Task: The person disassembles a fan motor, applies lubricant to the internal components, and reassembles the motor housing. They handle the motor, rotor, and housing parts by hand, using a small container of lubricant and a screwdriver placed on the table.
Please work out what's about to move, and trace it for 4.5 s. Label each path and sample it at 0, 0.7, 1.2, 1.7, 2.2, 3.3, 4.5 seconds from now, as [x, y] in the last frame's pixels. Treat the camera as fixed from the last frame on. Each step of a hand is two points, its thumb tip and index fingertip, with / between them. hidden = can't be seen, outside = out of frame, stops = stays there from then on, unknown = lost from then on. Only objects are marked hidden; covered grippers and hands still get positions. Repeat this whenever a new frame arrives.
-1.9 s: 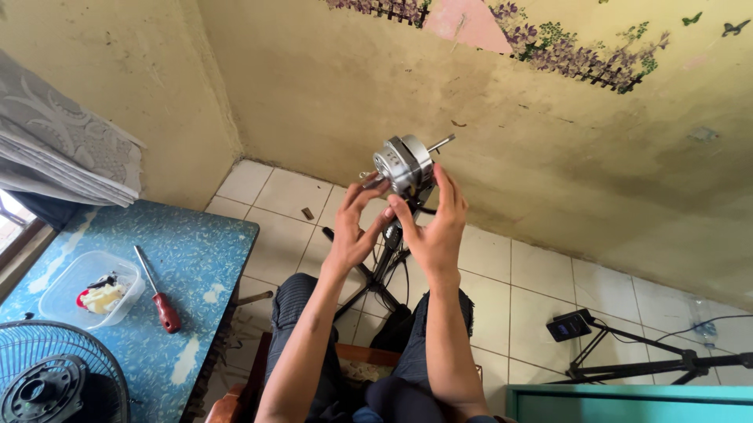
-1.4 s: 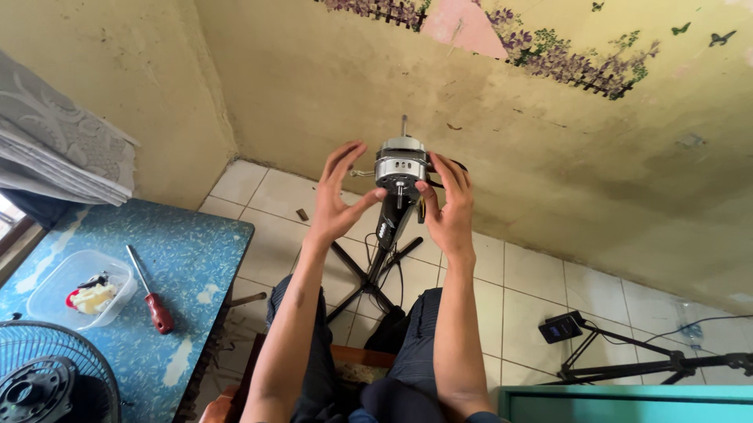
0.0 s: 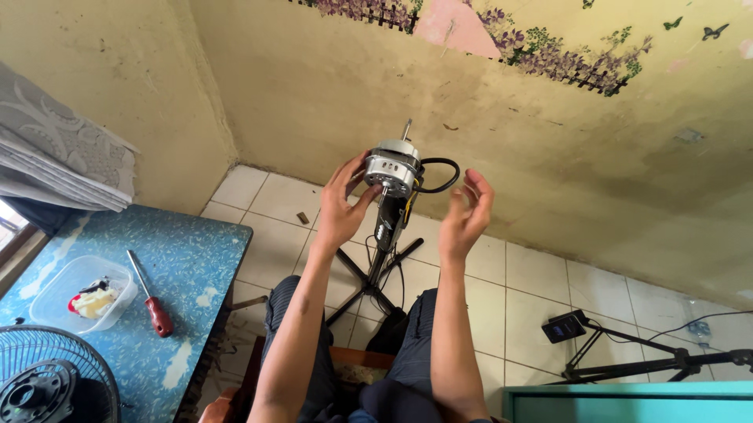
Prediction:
silver fan motor on black stand: [393, 168] [390, 153] [385, 139] [399, 164] [397, 179] [409, 174] [261, 192]
left hand: [379, 187]/[366, 150] [382, 175]/[364, 142] [381, 159]/[356, 133] [393, 189]/[363, 161] [382, 198]/[362, 160] [406, 201]/[382, 180] [117, 262]/[96, 261]
right hand: [453, 187]/[467, 171] [391, 192]/[404, 173] [376, 193]/[405, 184] [377, 216]/[406, 215] [403, 241]/[429, 195] [426, 210]/[429, 194] [171, 265]/[169, 256]

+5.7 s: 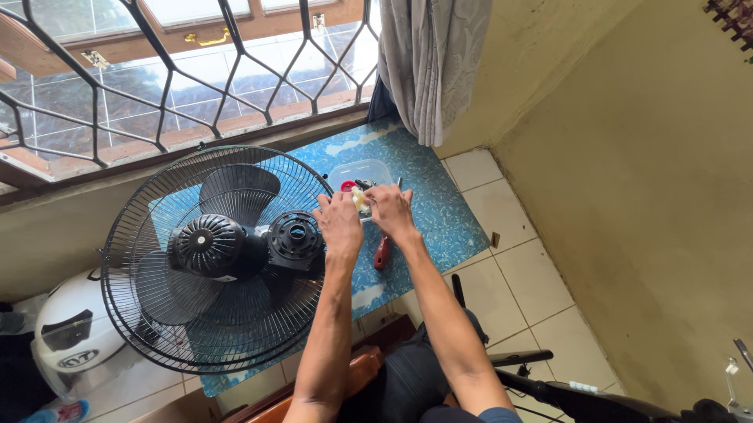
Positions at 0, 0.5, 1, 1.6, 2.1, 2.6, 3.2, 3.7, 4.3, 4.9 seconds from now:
cream plastic gearbox: [359, 200] [379, 182] [367, 195] [382, 204] [379, 202] [395, 211] [376, 193] [379, 194] [391, 189] [381, 196]
red-handled screwdriver: [386, 237] [386, 237] [386, 237] [400, 214] [406, 220] [433, 240] [431, 221] [418, 217] stops
clear plastic parts container: [360, 186] [360, 186] [360, 186] [360, 186] [360, 186] [386, 221] [391, 217] stops
left hand: [350, 211]/[350, 199] [378, 191]/[366, 174] [378, 197]/[362, 182] [390, 205]/[378, 190] [390, 203]/[376, 189] [403, 216]/[397, 196] [382, 194]/[366, 181] [384, 195]/[369, 182] [377, 185]/[386, 176] [380, 209]/[379, 186]
right hand: [366, 200]/[365, 197] [388, 188]/[390, 182] [402, 203]/[406, 202] [393, 212]/[394, 223] [391, 199]/[399, 200] [417, 237]/[423, 243] [427, 211]/[425, 210] [420, 216]/[427, 212] [423, 198]/[428, 192] [387, 228]/[386, 223]

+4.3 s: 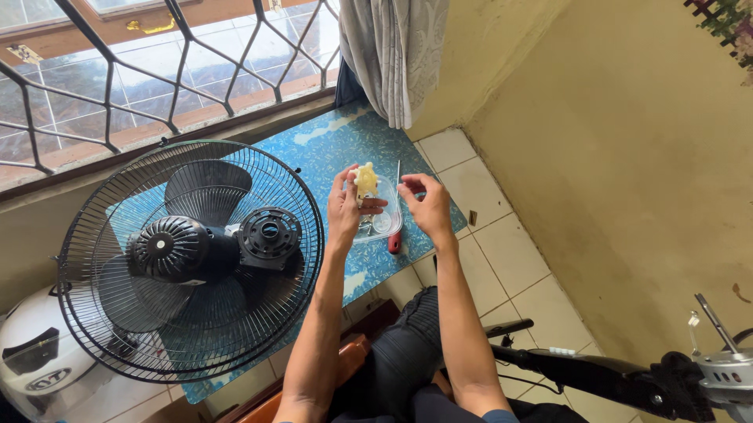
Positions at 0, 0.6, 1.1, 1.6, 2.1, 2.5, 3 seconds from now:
cream plastic gearbox: [365, 180] [356, 189] [355, 191] [354, 193] [356, 198] [355, 195] hidden
left hand: [352, 176]/[360, 165] [356, 200]/[353, 176] [356, 204]/[351, 175] [353, 206]/[351, 176] [354, 208]/[354, 186] [353, 213]/[352, 183] [360, 194]/[361, 178]
right hand: [400, 185]/[404, 179] [366, 218]/[364, 213] [363, 220]/[361, 212] [367, 214]/[365, 213] [360, 220]/[363, 216] stops

